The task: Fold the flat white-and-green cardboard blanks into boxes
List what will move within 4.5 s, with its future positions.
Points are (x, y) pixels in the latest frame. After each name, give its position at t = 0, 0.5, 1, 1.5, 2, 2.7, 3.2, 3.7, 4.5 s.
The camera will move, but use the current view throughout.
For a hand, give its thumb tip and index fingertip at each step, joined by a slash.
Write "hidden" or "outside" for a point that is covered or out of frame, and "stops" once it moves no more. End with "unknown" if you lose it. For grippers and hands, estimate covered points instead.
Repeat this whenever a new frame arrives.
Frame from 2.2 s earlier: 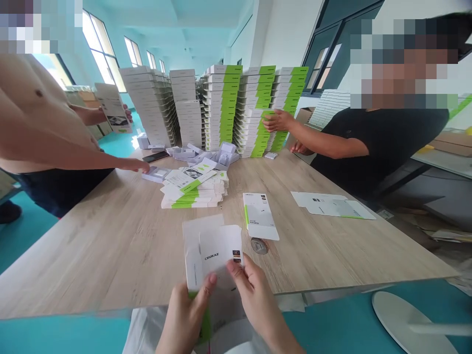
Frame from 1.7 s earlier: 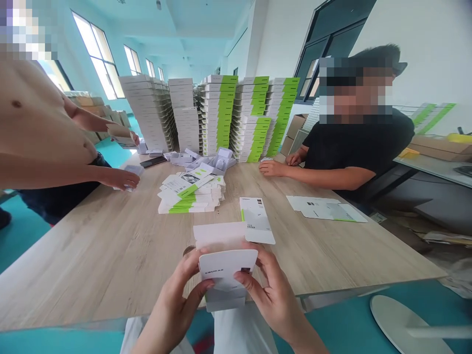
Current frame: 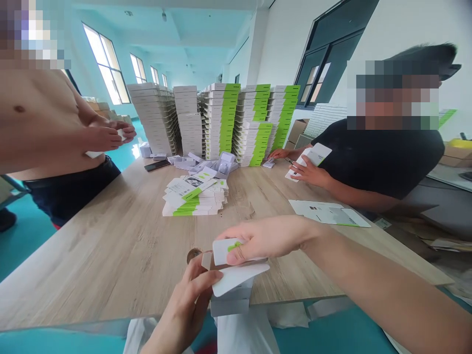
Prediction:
white-and-green cardboard box blank: (232, 274) (232, 278) (237, 283) (239, 284) (242, 276) (247, 282) (242, 273) (242, 272) (247, 272)
left hand: (206, 282)/(222, 272) (210, 283)/(202, 258) (215, 259)/(218, 273) (224, 254)/(219, 249) (228, 248)/(225, 261) (232, 255)/(235, 265) (213, 265)/(223, 262) (220, 262)/(226, 280) (225, 256)/(231, 258)
right hand: (227, 261)/(225, 262) (232, 251)/(241, 267) (243, 260)/(232, 259) (246, 257)/(235, 257) (257, 257)/(266, 259) (263, 267)/(252, 255) (267, 259)/(263, 271) (258, 256)/(257, 272) (265, 253)/(257, 259)

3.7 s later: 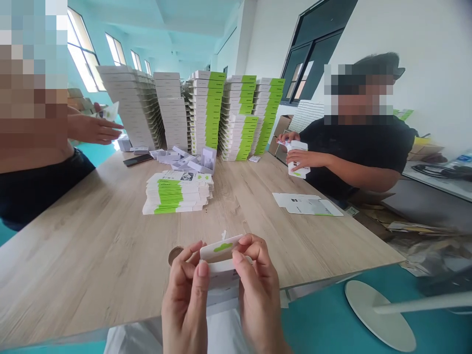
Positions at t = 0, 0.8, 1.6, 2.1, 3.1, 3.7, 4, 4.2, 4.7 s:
white-and-green cardboard box blank: (222, 270) (227, 269) (226, 269) (232, 271) (234, 273) (223, 266) (223, 265) (215, 272) (242, 230)
left hand: (198, 262)/(206, 279) (204, 255)/(211, 256) (199, 256)/(206, 254) (241, 282)/(226, 263) (241, 275)/(228, 266) (231, 271)/(214, 262) (230, 271)/(213, 263) (219, 258)/(204, 253) (192, 190)/(187, 183)
right hand: (238, 252)/(237, 269) (244, 249)/(238, 255) (251, 252)/(245, 253) (250, 260)/(250, 248) (254, 270)/(234, 257) (245, 256)/(234, 250) (241, 265)/(228, 250) (252, 247)/(237, 243) (252, 227)/(250, 226)

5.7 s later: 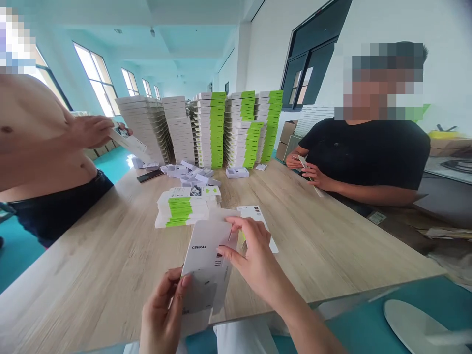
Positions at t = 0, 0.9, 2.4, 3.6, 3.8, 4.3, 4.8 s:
white-and-green cardboard box blank: (208, 265) (204, 293) (223, 274) (225, 285) (223, 285) (225, 287) (226, 289)
left hand: (189, 274)/(188, 273) (199, 284)/(202, 287) (198, 278)/(210, 270) (198, 288)/(214, 285) (201, 285)/(199, 269) (208, 284)/(205, 262) (212, 278)/(216, 264)
right hand: (224, 245)/(227, 225) (222, 265)/(214, 254) (251, 197)/(230, 211) (217, 264)/(237, 265) (218, 254)/(240, 265) (219, 252)/(231, 265) (218, 253)/(228, 261)

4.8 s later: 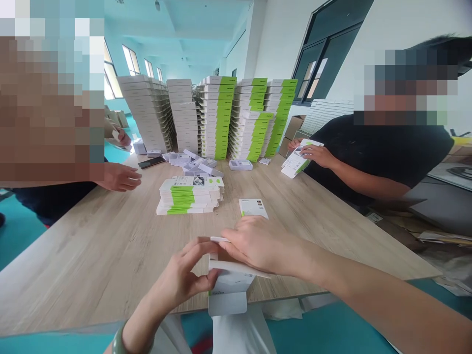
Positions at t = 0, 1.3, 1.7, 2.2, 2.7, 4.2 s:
white-and-green cardboard box blank: (229, 277) (235, 271) (236, 272) (233, 266) (234, 269) (238, 271)
left hand: (216, 266)/(220, 252) (218, 274)/(246, 239) (227, 264)/(236, 242) (223, 260)/(221, 244) (216, 253)/(220, 272) (223, 262)/(209, 261)
right hand: (222, 242)/(231, 250) (257, 244)/(251, 251) (259, 238)/(240, 246) (255, 241)/(237, 240) (251, 246)/(252, 255) (255, 263)/(255, 260)

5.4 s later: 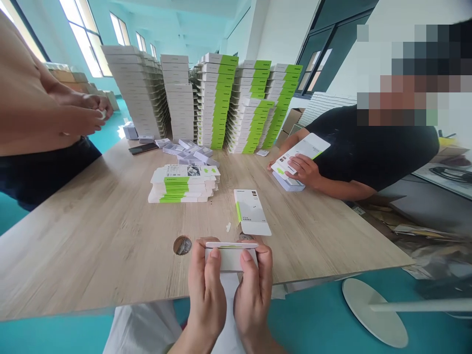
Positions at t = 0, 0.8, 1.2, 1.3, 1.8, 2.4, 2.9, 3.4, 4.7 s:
white-and-green cardboard box blank: (230, 260) (225, 260) (217, 263) (207, 241) (225, 218) (243, 196) stops
white-and-green cardboard box blank: hidden hidden hidden hidden hidden (188, 171) (204, 239) (198, 289) (218, 255)
left hand: (215, 241)/(220, 250) (220, 263)/(213, 246) (216, 242)/(210, 236) (208, 231)/(204, 231) (214, 231)/(211, 223) (177, 179)/(183, 177) (188, 242)/(190, 247) (177, 290)/(214, 282) (199, 268)/(197, 235)
right hand: (249, 248)/(240, 249) (241, 240)/(239, 245) (235, 236)/(224, 223) (222, 249)/(221, 229) (239, 221)/(234, 220) (250, 209)/(248, 201) (247, 207)/(243, 196) (217, 232)/(227, 239) (236, 262)/(239, 224)

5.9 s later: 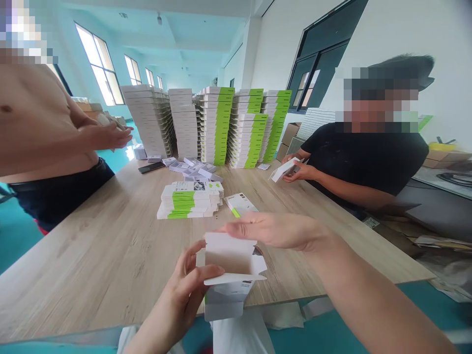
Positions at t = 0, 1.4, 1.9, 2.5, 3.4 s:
white-and-green cardboard box blank: (229, 274) (225, 273) (223, 264) (222, 282) (224, 286)
right hand: (221, 222)/(208, 239) (230, 269)/(220, 259) (237, 245)/(240, 238) (247, 262)/(233, 262) (245, 257)/(240, 268)

